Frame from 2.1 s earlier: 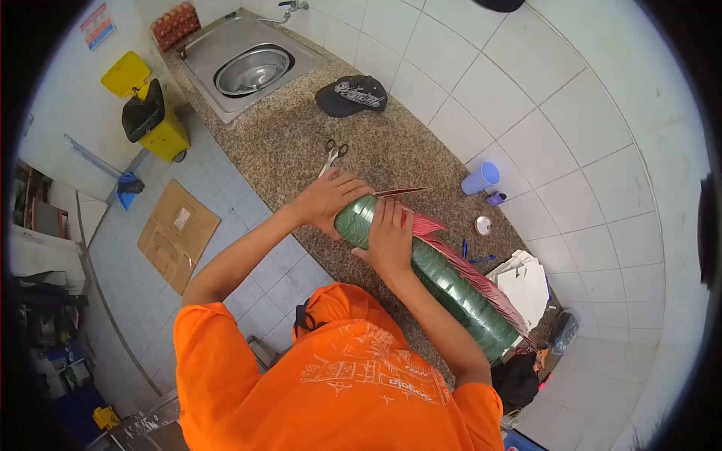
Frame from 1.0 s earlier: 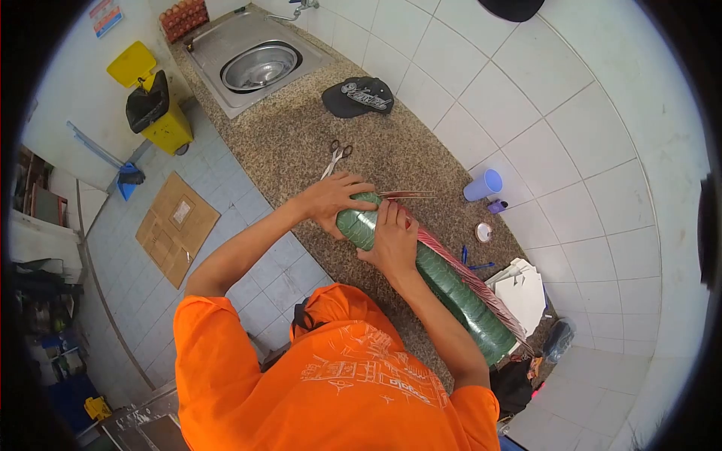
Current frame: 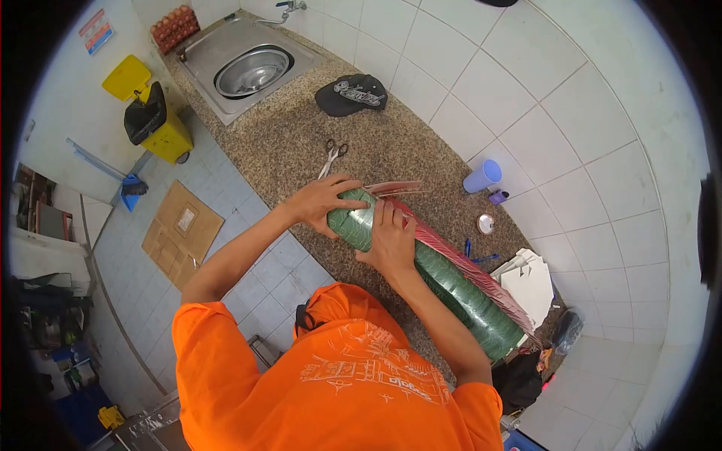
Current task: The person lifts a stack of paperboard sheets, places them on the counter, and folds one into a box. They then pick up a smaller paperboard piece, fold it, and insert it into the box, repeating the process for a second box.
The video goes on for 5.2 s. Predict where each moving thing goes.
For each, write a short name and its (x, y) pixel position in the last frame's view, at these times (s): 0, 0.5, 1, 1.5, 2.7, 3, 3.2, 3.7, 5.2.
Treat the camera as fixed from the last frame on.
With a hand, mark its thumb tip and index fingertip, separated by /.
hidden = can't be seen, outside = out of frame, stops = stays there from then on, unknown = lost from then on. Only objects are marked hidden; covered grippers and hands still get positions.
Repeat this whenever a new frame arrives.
tall stack of nested red and green boxes: (450, 284) (450, 283) (448, 277) (444, 278) (431, 303) (433, 307) (432, 306) (450, 311) (386, 69)
small bunch of nested open boxes: (350, 214) (347, 211) (341, 201) (342, 135) (413, 145) stops
left hand: (334, 237)/(365, 207) (331, 234)/(363, 206) (325, 229)/(358, 201) (317, 169)/(324, 122) (350, 213)/(356, 211) (352, 225)/(352, 217) (342, 224)/(349, 221) (334, 214)/(347, 223) (311, 85)/(315, 95)
right hand: (364, 253)/(384, 203) (366, 250)/(385, 203) (366, 252)/(387, 205) (366, 254)/(387, 206) (503, 388)/(496, 375) (494, 392)/(493, 375) (503, 376)/(503, 357) (526, 349)/(533, 322) outside

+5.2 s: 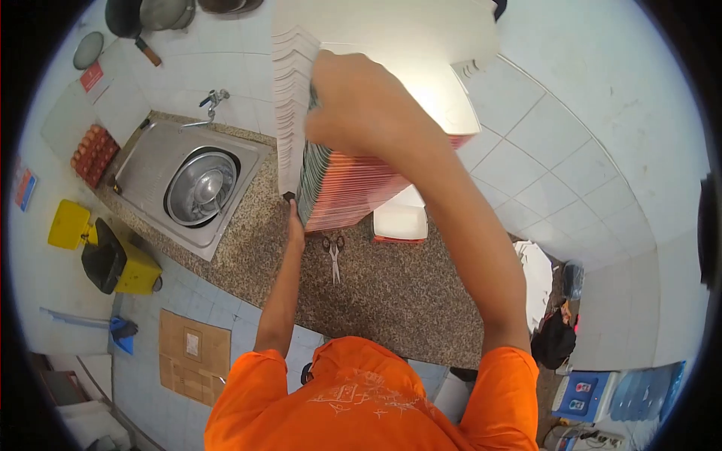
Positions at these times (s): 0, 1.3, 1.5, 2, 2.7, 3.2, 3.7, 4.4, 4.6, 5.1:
tall stack of nested red and green boxes: (361, 158) (370, 120) (374, 116) (385, 112) (410, 113) (403, 107) (389, 124) stops
small bunch of nested open boxes: (399, 220) (428, 275) (425, 279) (425, 279) (425, 279) (425, 279) (425, 279) (430, 294) (429, 288) (448, 282)
left hand: (290, 199)/(292, 203) (360, 200)/(345, 176) (358, 197)/(344, 173) (353, 201)/(343, 174) (357, 195)/(350, 171) (360, 198)/(346, 168) (392, 272)/(380, 257) (412, 303)/(407, 304) (412, 305)/(406, 305) (437, 300)/(430, 296)
right hand: (321, 124)/(328, 99) (418, 297)/(419, 294) (449, 206)/(449, 189) (451, 104)/(421, 71) (478, 111)/(442, 97) (471, 113)/(458, 95) (471, 303)/(465, 306) (480, 306)/(474, 301) (519, 303)/(528, 292) (532, 303)/(533, 295)

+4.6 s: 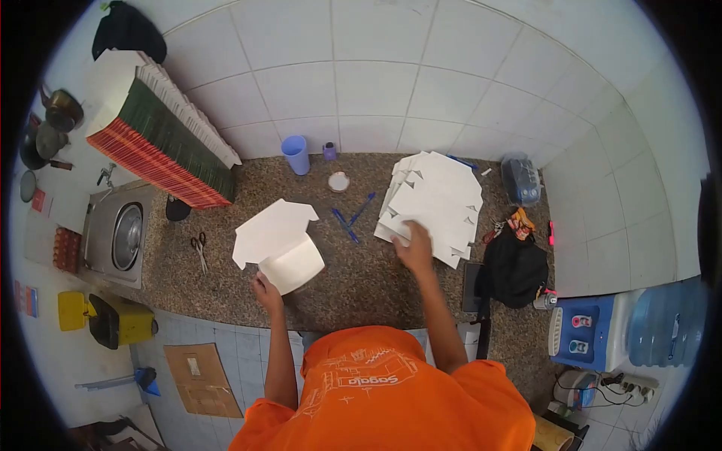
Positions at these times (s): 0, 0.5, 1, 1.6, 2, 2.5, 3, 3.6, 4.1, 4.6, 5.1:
red and green foldable paperboard box: (435, 206) (437, 203) (394, 241) (410, 193) (426, 199) (432, 201) (409, 312) (403, 286) (400, 309) (396, 307) (401, 233)
left hand: (258, 274)/(261, 275) (263, 264)/(259, 261) (374, 257)/(369, 248) (417, 220)/(417, 213) (440, 215)/(449, 210) (440, 225)/(452, 231) (412, 286)/(415, 267) (371, 253)/(386, 244) (399, 316)/(400, 313) (405, 291)/(409, 299) (401, 241)/(407, 239)
right hand: (394, 237)/(406, 219) (430, 229)/(433, 218) (424, 284)/(433, 268) (419, 268)/(438, 238) (447, 244)/(463, 222) (449, 245)/(459, 230) (435, 289)/(436, 284) (452, 295)/(464, 263) (438, 276)/(432, 263) (422, 282)/(418, 274) (410, 290)/(421, 278)

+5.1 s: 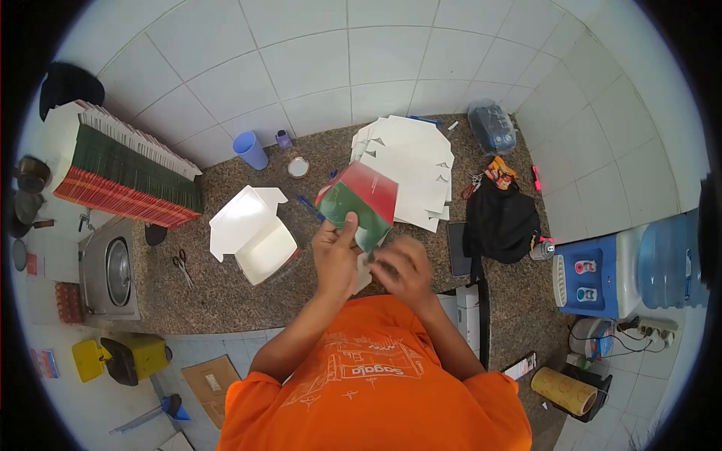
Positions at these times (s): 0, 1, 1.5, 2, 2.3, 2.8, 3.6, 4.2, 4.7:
small bunch of nested open boxes: (257, 239) (257, 239) (257, 239) (257, 239) (257, 239) (289, 270) hidden hidden hidden
red and green foldable paperboard box: (359, 205) (370, 236) (351, 222) (343, 229) (290, 221) (268, 241) (273, 245) (273, 244) (260, 225)
left hand: (349, 214)/(357, 211) (281, 220)/(334, 227) (355, 266)/(307, 206) (361, 284)/(309, 234) (260, 291)/(252, 280) (285, 293)/(280, 293) (286, 290)/(261, 275) (289, 279)/(253, 267) (279, 262)/(240, 247)
right hand: (373, 265)/(379, 251) (401, 229)/(420, 218) (440, 197)/(426, 187) (358, 236)/(352, 230) (300, 230)/(299, 219) (284, 220)/(277, 209) (275, 286)/(280, 276) (293, 213)/(295, 207) (396, 197)/(394, 191)

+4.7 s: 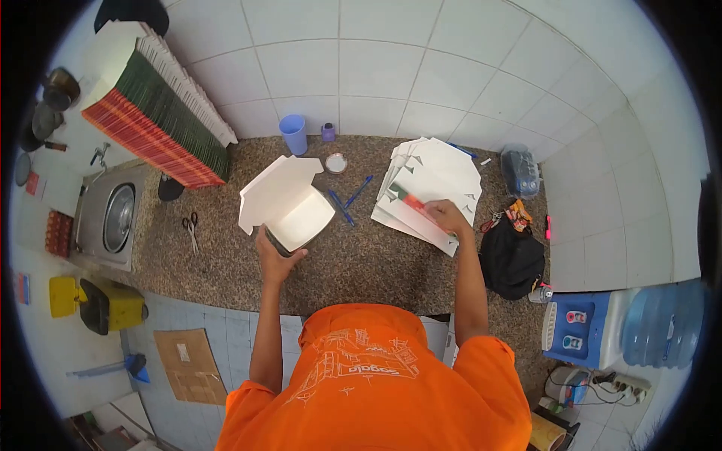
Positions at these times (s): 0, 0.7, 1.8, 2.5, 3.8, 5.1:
red and green foldable paperboard box: (434, 192) (440, 223) (486, 192) (472, 293) (474, 282) (470, 227)
left hand: (301, 250)/(265, 225) (387, 247)/(376, 225) (440, 206)/(451, 207) (408, 266)/(416, 256) (400, 294)/(402, 288) (402, 213)/(407, 224)
right hand: (425, 215)/(424, 210) (454, 265)/(458, 254) (444, 255)/(458, 230) (443, 272)/(435, 261) (436, 257)/(432, 239) (414, 258)/(420, 241)

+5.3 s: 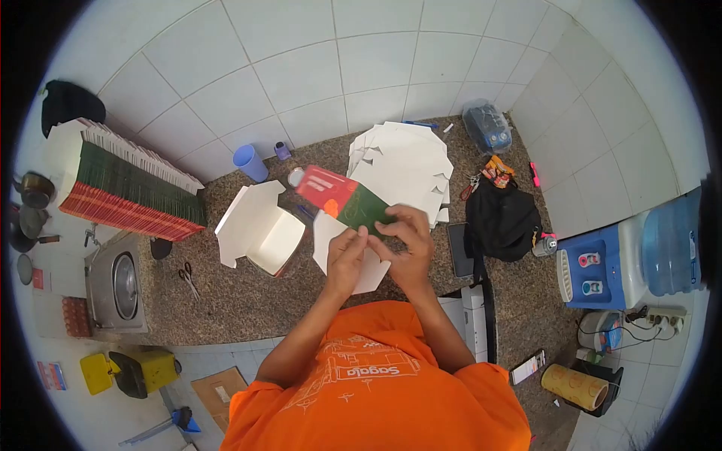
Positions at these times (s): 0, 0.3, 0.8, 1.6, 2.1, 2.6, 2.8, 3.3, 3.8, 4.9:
red and green foldable paperboard box: (264, 230) (264, 230) (264, 230) (264, 230) (254, 272) hidden hidden hidden hidden hidden
red and green foldable paperboard box: (350, 212) (383, 255) (363, 235) (260, 234) (251, 236) (249, 244) (241, 241) (251, 239) (249, 240) (250, 247)
left hand: (356, 227)/(367, 241) (280, 237)/(302, 205) (353, 278)/(327, 220) (272, 285)/(263, 276) (276, 286)/(269, 282) (274, 282)/(269, 283) (275, 283)/(269, 282) (280, 282)/(257, 273) (281, 279)/(251, 272) (233, 271)/(233, 272)
right hand: (370, 238)/(381, 228) (404, 255)/(416, 226) (412, 221)/(422, 204) (275, 224)/(276, 215) (269, 222)/(271, 212) (265, 218)/(263, 203) (272, 275)/(267, 265) (255, 272)/(258, 265) (255, 270)/(256, 260) (309, 206)/(313, 186)

